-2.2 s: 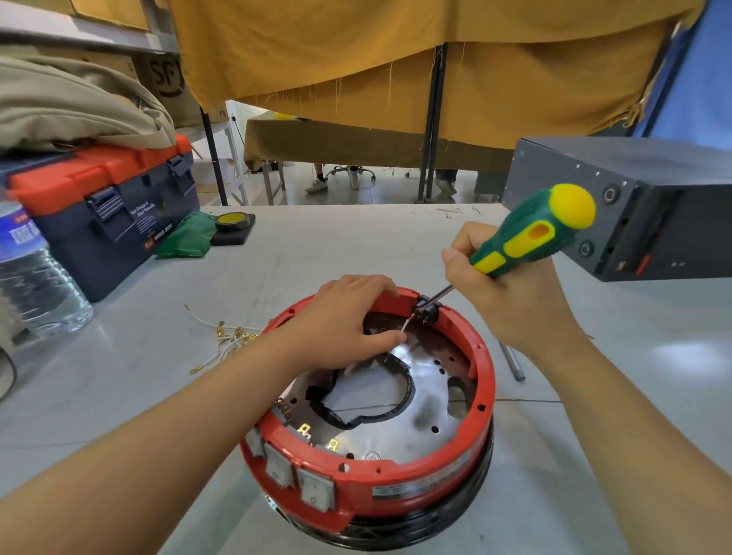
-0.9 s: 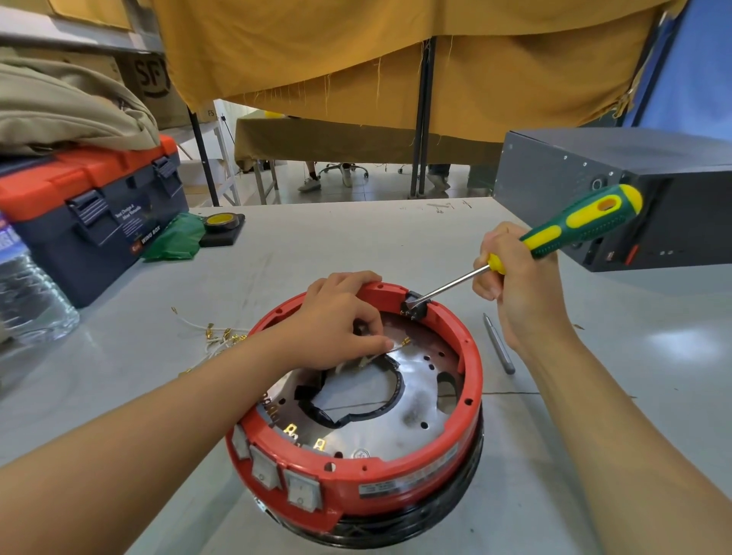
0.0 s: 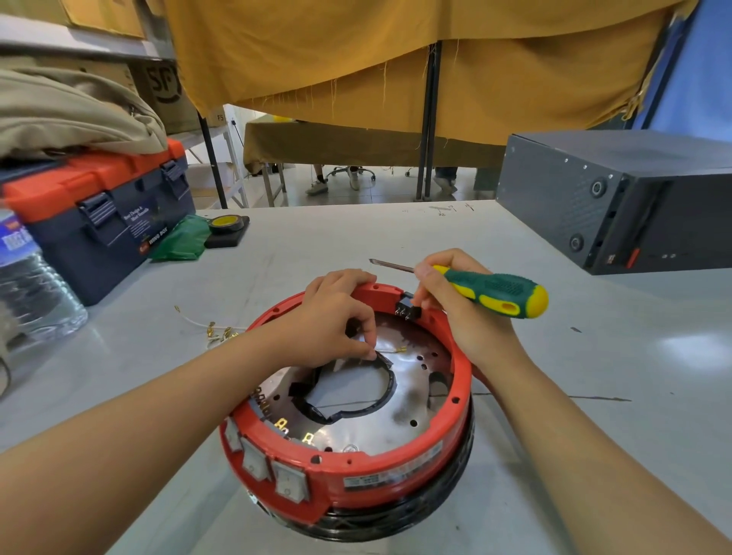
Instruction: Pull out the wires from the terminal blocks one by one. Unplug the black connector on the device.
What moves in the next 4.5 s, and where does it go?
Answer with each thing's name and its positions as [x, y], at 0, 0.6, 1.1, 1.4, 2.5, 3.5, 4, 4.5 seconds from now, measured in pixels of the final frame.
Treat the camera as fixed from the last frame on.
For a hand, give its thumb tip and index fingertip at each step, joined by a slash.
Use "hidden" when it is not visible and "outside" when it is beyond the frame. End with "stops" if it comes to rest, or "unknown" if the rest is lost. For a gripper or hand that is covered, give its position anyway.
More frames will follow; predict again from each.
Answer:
green and yellow screwdriver: [480, 288] [440, 302] [414, 312] [444, 298] [499, 387] [489, 414] stops
round red casing with metal plate: [349, 406] [353, 401] [356, 400] [351, 399] [350, 397] [348, 416] [350, 425] [360, 428]
white wire with brass terminals: [384, 351] [234, 336] [218, 360] hidden hidden hidden hidden hidden
black power connector: [407, 307] [407, 307] [407, 307] [407, 307] [407, 307] [404, 310] [396, 315] [385, 313]
left hand: [379, 351]/[373, 345] [282, 304]/[273, 296] [217, 347]/[221, 349] [258, 312]/[263, 315] [348, 338]/[344, 286] [341, 326]/[343, 279] [359, 319]/[356, 289] [363, 322]/[371, 294]
right hand: [417, 264]/[417, 275] [399, 288]/[401, 282] [394, 294]/[394, 282] [411, 269]/[427, 270] [475, 346]/[452, 330] [388, 333]/[391, 299] [369, 328]/[387, 305] [360, 328]/[378, 305]

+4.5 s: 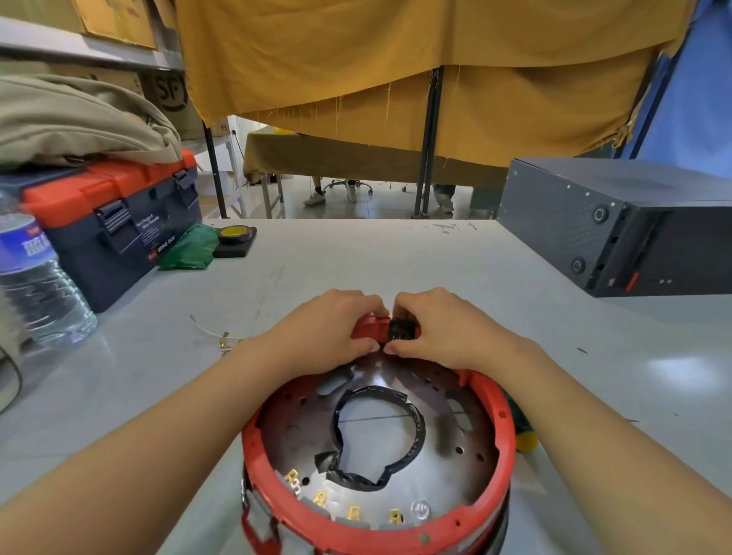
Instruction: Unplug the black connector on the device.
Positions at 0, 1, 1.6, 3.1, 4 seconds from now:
round red casing with metal plate: [377, 444] [379, 446] [378, 444] [388, 436] [395, 427]
black power connector: [401, 330] [401, 330] [400, 330] [297, 286] [269, 318]
left hand: [381, 338]/[388, 310] [366, 319]/[387, 309] [367, 319]/[387, 308] [297, 294]/[291, 289] [272, 295]/[260, 305]
right hand: [378, 344]/[395, 321] [391, 338]/[400, 317] [391, 328]/[400, 315] [372, 341]/[359, 306] [371, 336]/[362, 307]

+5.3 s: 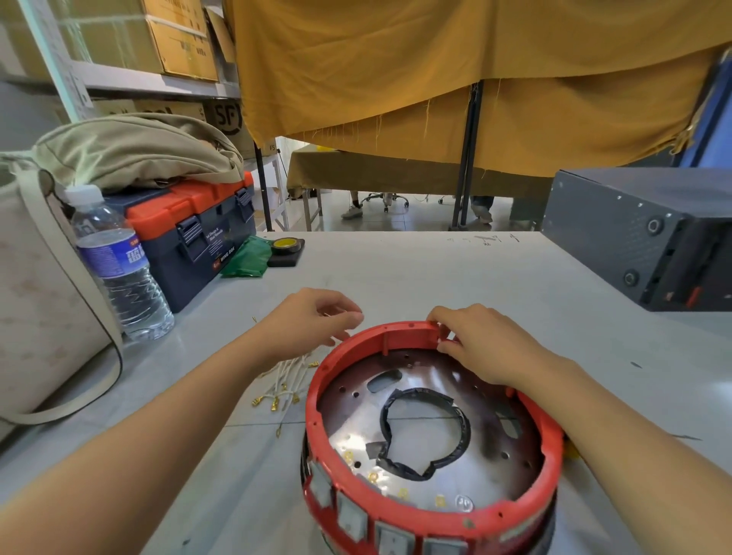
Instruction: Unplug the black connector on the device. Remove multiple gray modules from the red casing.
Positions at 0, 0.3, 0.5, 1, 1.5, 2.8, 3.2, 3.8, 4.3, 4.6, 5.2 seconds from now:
round red casing with metal plate: [432, 441] [430, 435] [430, 424] [428, 434] [428, 473] [421, 438] [427, 428] stops
gray switch module: [307, 458] [307, 458] [307, 458] [307, 458] [307, 458] [450, 339] [454, 332] [456, 339] stops
left hand: [359, 311]/[363, 313] [364, 351]/[349, 327] [362, 373]/[328, 360] [350, 369]/[350, 345] [388, 353]/[398, 339] [428, 325]/[432, 317] [434, 326]/[436, 322] [437, 327]/[436, 320] [441, 328]/[438, 318] [439, 324]/[438, 318] [444, 338]/[437, 316]
right hand: [434, 337]/[426, 322] [462, 334]/[451, 317] [492, 338]/[471, 312] [499, 352]/[507, 337] [456, 361]/[456, 330] [450, 329]/[456, 322] [448, 328]/[450, 324] [444, 329]/[454, 318] [444, 328]/[460, 323] [447, 324]/[461, 323] [445, 334]/[454, 329]

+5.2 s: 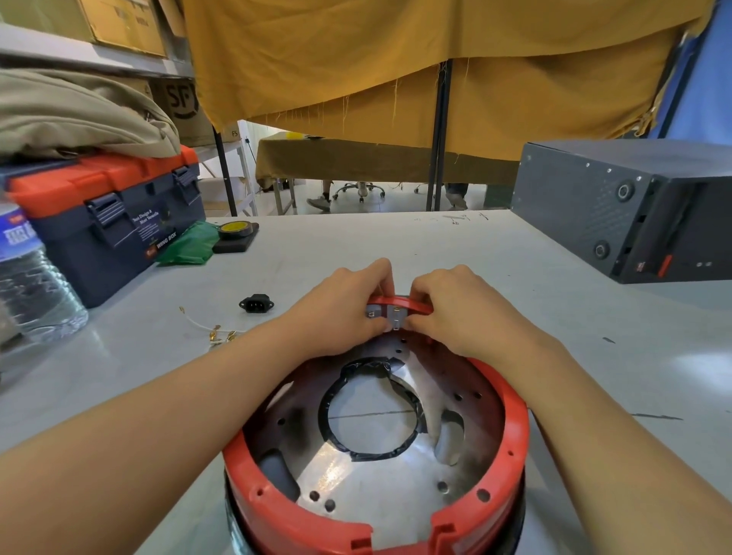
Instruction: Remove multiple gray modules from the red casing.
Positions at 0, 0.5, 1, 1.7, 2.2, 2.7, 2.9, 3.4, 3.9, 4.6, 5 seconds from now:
round red casing with metal plate: [375, 426] [376, 429] [376, 431] [373, 426] [373, 423] [379, 418] [384, 417] [389, 415] [386, 415] [382, 429] [389, 425]
gray switch module: [397, 316] [396, 316] [398, 313] [401, 304] [382, 278] [321, 242] [300, 275] [293, 297] stops
left hand: [397, 319]/[389, 294] [394, 315]/[409, 292] [391, 312]/[412, 298] [398, 310]/[411, 285] [383, 280]/[384, 271] [334, 254]/[325, 234] [309, 288]/[305, 266] [302, 300]/[301, 285] [294, 295]/[306, 275] [370, 309]/[387, 299] [383, 303]/[388, 294]
right hand: [398, 314]/[410, 309] [398, 319]/[415, 315] [401, 313]/[416, 309] [396, 313]/[407, 311] [392, 315]/[370, 277] [394, 308]/[380, 264] [391, 308]/[379, 267] [389, 308]/[375, 268] [391, 311]/[377, 280] [392, 311]/[397, 309] [388, 307]/[392, 302]

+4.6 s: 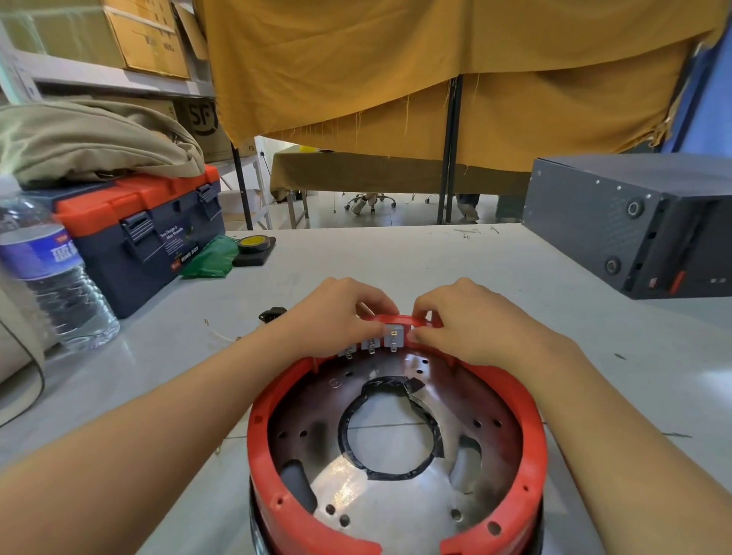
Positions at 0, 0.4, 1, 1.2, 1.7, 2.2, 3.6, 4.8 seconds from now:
gray switch module: [393, 335] [401, 332] [401, 332] [402, 332] [402, 332] [401, 330] [402, 330] [396, 305]
left hand: [384, 324]/[400, 315] [397, 319]/[401, 310] [391, 318]/[392, 315] [395, 317]/[392, 315] [397, 320]/[392, 312] [399, 327]/[410, 304] [397, 320]/[410, 310] [398, 306]/[401, 294]
right hand: [406, 326]/[410, 324] [401, 323]/[405, 318] [400, 322]/[417, 318] [400, 320]/[418, 317] [400, 323]/[416, 316] [401, 332]/[412, 323] [403, 334]/[425, 327] [399, 330]/[404, 310]

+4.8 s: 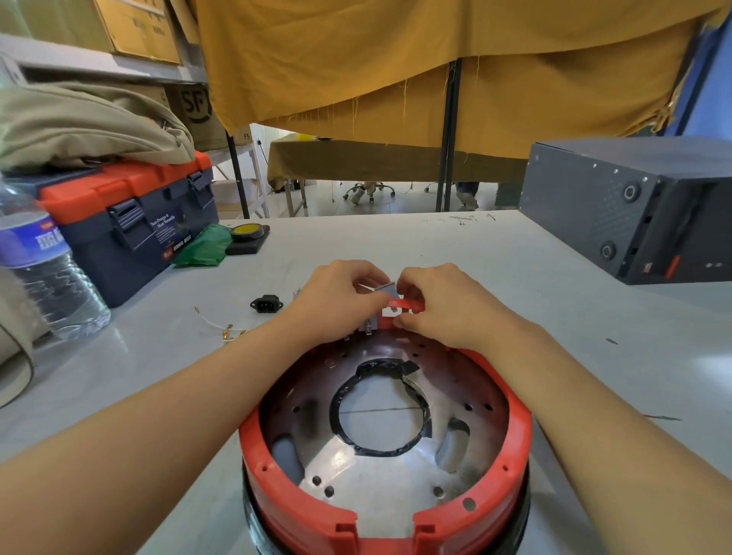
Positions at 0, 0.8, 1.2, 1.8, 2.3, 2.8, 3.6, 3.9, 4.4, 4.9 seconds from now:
round red casing with metal plate: [384, 427] [391, 417] [397, 415] [398, 415] [391, 422] stops
gray switch module: [385, 291] [365, 276] [329, 287] [330, 297] hidden hidden hidden hidden hidden hidden
gray switch module: [369, 324] [369, 324] [369, 324] [369, 324] [369, 319] [397, 320] [405, 320] stops
left hand: [387, 291]/[392, 279] [367, 277]/[351, 262] [330, 293]/[330, 275] [328, 297]/[334, 274] [358, 308]/[365, 300] [384, 308]/[396, 293] [407, 312]/[406, 301] [396, 307]/[400, 298] stops
right hand: [388, 315]/[395, 296] [388, 315]/[375, 268] [395, 313]/[390, 313] [396, 316]/[392, 316] [396, 306]/[402, 311] [413, 315]/[426, 316] [403, 313]/[408, 299] [401, 314]/[416, 304] [405, 309]/[423, 305] [407, 307]/[424, 304]

